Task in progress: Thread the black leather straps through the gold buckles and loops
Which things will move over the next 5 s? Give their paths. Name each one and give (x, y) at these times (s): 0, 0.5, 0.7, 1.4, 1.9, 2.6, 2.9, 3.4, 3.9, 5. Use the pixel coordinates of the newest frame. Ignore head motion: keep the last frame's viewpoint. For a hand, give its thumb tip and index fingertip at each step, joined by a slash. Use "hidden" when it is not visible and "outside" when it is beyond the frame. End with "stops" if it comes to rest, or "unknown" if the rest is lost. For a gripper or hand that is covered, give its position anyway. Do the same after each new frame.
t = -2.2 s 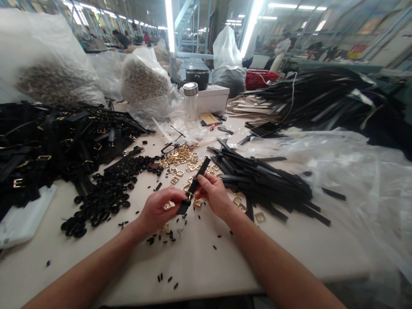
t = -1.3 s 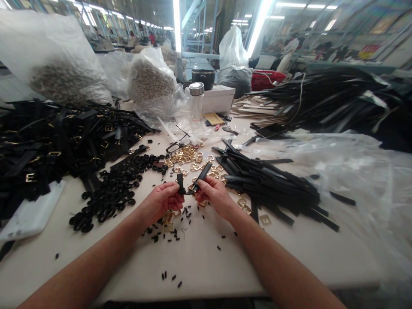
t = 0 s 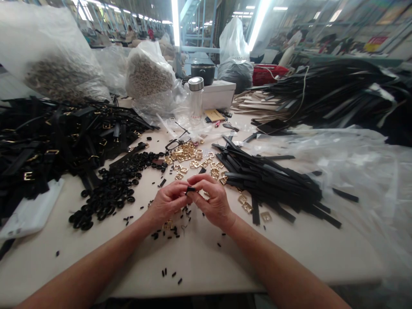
black leather strap with gold buckle: (191, 189) (196, 184) (195, 185) (196, 187) (188, 184) (197, 182) (198, 183) (201, 177) (198, 178) (176, 192)
left hand: (192, 196)/(195, 195) (194, 200)/(195, 206) (194, 201)/(193, 207) (193, 202)/(191, 208) (187, 185)/(187, 182) (188, 189)/(189, 195) (191, 192)/(192, 197) (187, 190)/(188, 195) (187, 187)/(186, 192) (192, 197)/(190, 195)
right hand: (190, 192)/(190, 196) (193, 191)/(194, 196) (193, 189)/(195, 194) (195, 183)/(197, 190) (199, 172)/(198, 187) (206, 174)/(201, 167) (207, 173)/(203, 161) (200, 180)/(193, 174) (192, 187)/(185, 176) (187, 193)/(180, 182)

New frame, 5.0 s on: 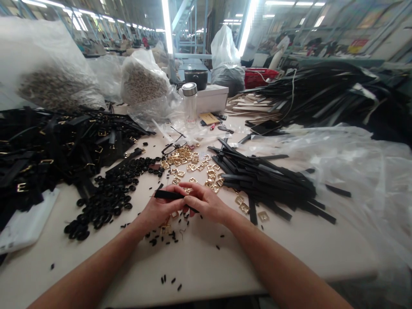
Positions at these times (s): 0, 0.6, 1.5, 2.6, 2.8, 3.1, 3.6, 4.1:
black leather strap with gold buckle: (173, 197) (170, 192) (169, 193) (178, 181) stops
left hand: (189, 200)/(187, 199) (182, 191)/(179, 192) (185, 194)/(181, 193) (184, 195)/(187, 192) (185, 196)/(189, 193) stops
right hand: (183, 197)/(177, 186) (185, 199)/(185, 195) (184, 196)/(187, 200) (188, 191)/(188, 197) (189, 190)/(189, 196) (189, 191)/(192, 198) (188, 192)/(193, 199) (187, 194)/(191, 200)

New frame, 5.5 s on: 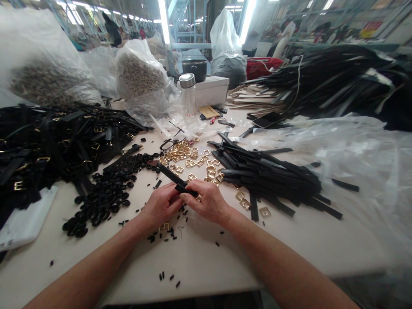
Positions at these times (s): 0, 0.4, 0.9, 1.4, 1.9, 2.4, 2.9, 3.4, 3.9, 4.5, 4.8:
black leather strap with gold buckle: (176, 179) (176, 179) (175, 178) (177, 180) (182, 169) (194, 157) (188, 161) (189, 161) (182, 169) (179, 170) (177, 173)
small black leather loop: hidden hidden hidden hidden hidden hidden hidden (157, 168) (174, 181) (180, 181) (181, 182)
left hand: (184, 197)/(189, 195) (184, 197)/(188, 195) (184, 197)/(190, 194) (185, 196)/(190, 193) (174, 184)/(176, 178) (159, 174)/(160, 171) (143, 190)/(143, 192) (159, 171)/(160, 171) (174, 181)/(173, 176) (179, 181)/(179, 179) (180, 182)/(177, 181)
right hand: (183, 195)/(185, 198) (183, 194)/(185, 198) (183, 195)/(185, 198) (185, 191)/(188, 198) (191, 181)/(191, 189) (200, 169)/(198, 174) (196, 175)/(197, 181) (197, 175)/(198, 183) (190, 183)/(191, 191) (188, 185)/(187, 191) (186, 187)/(187, 193)

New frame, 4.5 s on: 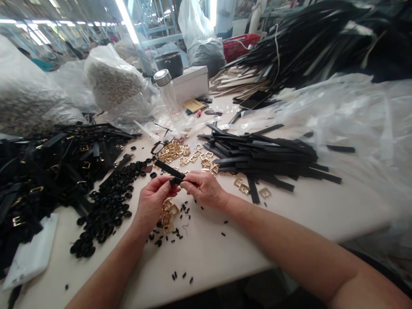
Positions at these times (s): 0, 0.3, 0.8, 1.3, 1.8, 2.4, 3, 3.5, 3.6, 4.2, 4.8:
black leather strap with gold buckle: (171, 171) (170, 175) (172, 174) (169, 177) (176, 177) (175, 182) (172, 178) (161, 173) (162, 173) (164, 183) (162, 190)
small black leather loop: (174, 181) (175, 182) (178, 182) (180, 185) (178, 184) (179, 183) (176, 190) (174, 184) (175, 184) (179, 192) (180, 198)
left hand: (173, 182)/(173, 180) (174, 182)/(172, 182) (174, 184)/(173, 181) (179, 189)/(178, 185) (173, 184)/(171, 181) (170, 183)/(169, 180) (169, 183)/(170, 181) (175, 186)/(173, 184) (176, 186)/(175, 184) (176, 196)/(177, 181) (175, 201)/(173, 190)
right hand: (182, 183)/(184, 190) (182, 186)/(184, 192) (184, 184)/(189, 190) (182, 187)/(187, 191) (181, 190)/(180, 187) (186, 183)/(177, 170) (184, 192)/(172, 174) (175, 192)/(175, 190) (176, 192)/(175, 192) (180, 195)/(180, 196) (186, 200)/(180, 203)

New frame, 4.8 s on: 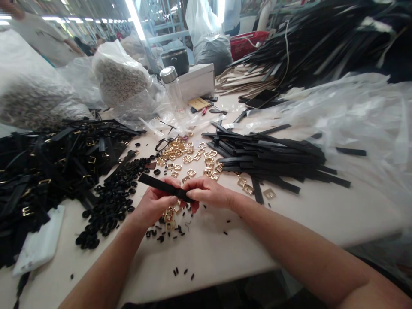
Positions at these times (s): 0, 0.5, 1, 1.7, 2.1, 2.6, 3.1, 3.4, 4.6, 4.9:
small black leather loop: (183, 196) (185, 191) (180, 186) (178, 185) (178, 187) (177, 184) (177, 185) (180, 186) (180, 187) (179, 183)
left hand: (178, 198)/(176, 188) (182, 193)/(181, 185) (171, 183)/(169, 176) (176, 185)/(176, 177) (175, 184)/(175, 180) (170, 182)/(169, 176) (172, 184)/(172, 179) (175, 187)/(175, 179) (179, 188)/(178, 180) (176, 183)/(177, 178)
right hand: (189, 197)/(183, 201) (190, 195)/(183, 197) (179, 200)/(178, 178) (179, 199)/(178, 178) (179, 199)/(178, 184) (185, 193)/(181, 186) (182, 194)/(182, 191) (186, 191)/(184, 191) (185, 191)/(183, 190) (183, 187)/(185, 189)

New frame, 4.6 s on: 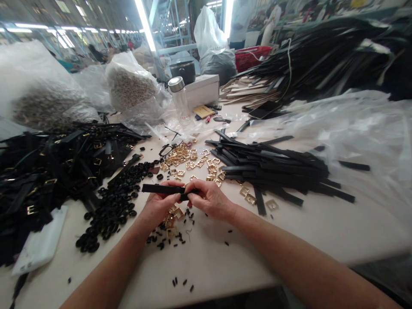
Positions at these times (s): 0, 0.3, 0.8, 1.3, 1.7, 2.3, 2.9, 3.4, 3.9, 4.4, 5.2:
black leather strap with gold buckle: (165, 190) (166, 192) (169, 192) (169, 193) (169, 194) (169, 194) (171, 196) (168, 189) (171, 188) (167, 184) (168, 185)
small black leather loop: (183, 194) (182, 190) (185, 189) (186, 189) (186, 189) (187, 188) (188, 192) (183, 185) (185, 186) (180, 186) (183, 189)
left hand: (182, 194)/(181, 186) (179, 189)/(180, 185) (182, 193)/(181, 186) (184, 192)/(183, 187) (187, 191)/(185, 188) (187, 191)/(186, 188) (189, 194)/(187, 190) (178, 186)/(176, 182) (181, 190)/(177, 182) (176, 183)/(175, 178) (182, 190)/(179, 182)
right hand: (188, 198)/(185, 197) (186, 194)/(188, 195) (192, 189)/(194, 191) (189, 186)/(194, 191) (188, 189)/(192, 193) (190, 189)/(194, 192) (194, 192)/(195, 196) (185, 191)/(188, 177) (186, 191)/(194, 183) (182, 197)/(186, 184) (184, 196)/(185, 189)

